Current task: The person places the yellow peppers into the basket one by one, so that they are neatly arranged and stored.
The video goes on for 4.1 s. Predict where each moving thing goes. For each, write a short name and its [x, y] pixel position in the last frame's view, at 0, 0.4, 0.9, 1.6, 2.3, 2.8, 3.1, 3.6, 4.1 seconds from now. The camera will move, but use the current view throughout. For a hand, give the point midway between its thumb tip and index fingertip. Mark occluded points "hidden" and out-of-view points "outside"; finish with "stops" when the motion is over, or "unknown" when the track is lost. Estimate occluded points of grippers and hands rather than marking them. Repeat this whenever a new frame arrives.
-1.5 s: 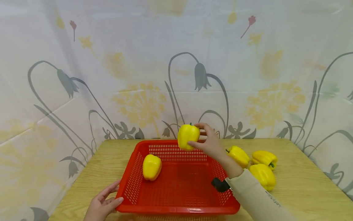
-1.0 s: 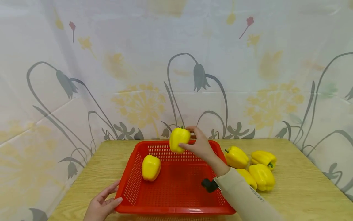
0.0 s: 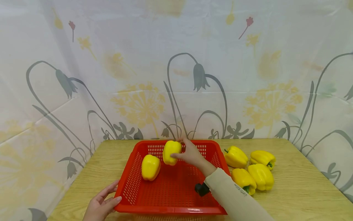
yellow bell pepper: [172, 152] [170, 164] stops
right hand: [175, 148] [172, 160] [171, 163] [172, 154] [173, 142] [174, 143] [177, 142] [183, 142] [194, 145]

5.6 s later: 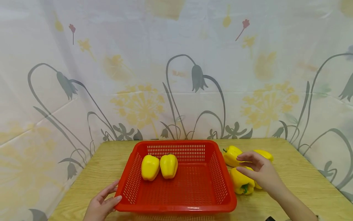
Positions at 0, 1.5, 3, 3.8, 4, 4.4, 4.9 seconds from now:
yellow bell pepper: [242, 181] [240, 181] [240, 193] [239, 191] [240, 191] [240, 187] [242, 179]
right hand: [238, 162] [246, 176] [242, 183] [239, 188] [240, 188] [242, 185] [244, 178]

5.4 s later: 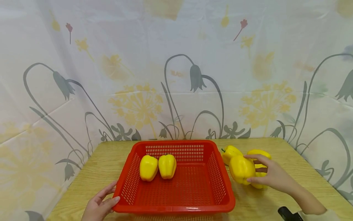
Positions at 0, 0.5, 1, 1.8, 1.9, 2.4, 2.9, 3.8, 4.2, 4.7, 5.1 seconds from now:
yellow bell pepper: [242, 170] [241, 164] [236, 158] [222, 154] [221, 153] [212, 151] [202, 149] [187, 150] [183, 152] [183, 160] [183, 163]
right hand: [246, 168] [243, 161] [239, 157] [227, 153] [225, 152] [217, 150] [206, 148] [190, 148] [185, 150] [185, 157] [185, 161]

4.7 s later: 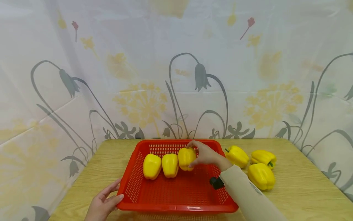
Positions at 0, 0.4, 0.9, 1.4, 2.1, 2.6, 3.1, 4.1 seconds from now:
right hand: [189, 156] [189, 160] [189, 160] [188, 151] [190, 143] [193, 142] [201, 146] [227, 156]

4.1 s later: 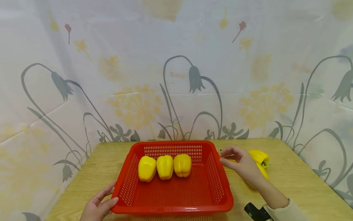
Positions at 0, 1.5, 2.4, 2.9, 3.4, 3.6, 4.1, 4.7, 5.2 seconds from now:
yellow bell pepper: [261, 174] [261, 174] [254, 176] [254, 175] [255, 178] [254, 178] [254, 177] [255, 172] [255, 167]
right hand: [221, 156] [248, 166] [254, 171] [255, 170] [252, 175] [252, 175] [252, 173] [253, 169] [253, 163]

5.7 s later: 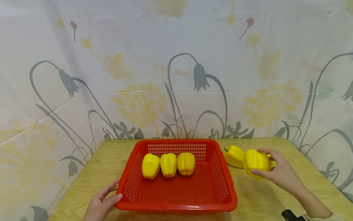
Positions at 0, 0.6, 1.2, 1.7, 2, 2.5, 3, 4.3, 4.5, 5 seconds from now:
yellow bell pepper: [257, 164] [247, 159] [232, 154] [217, 152] [205, 154] [189, 155] [175, 158] [154, 186] [154, 189] [145, 190]
right hand: [254, 159] [246, 155] [231, 151] [215, 150] [203, 152] [188, 152] [173, 156] [152, 184] [154, 187] [151, 183]

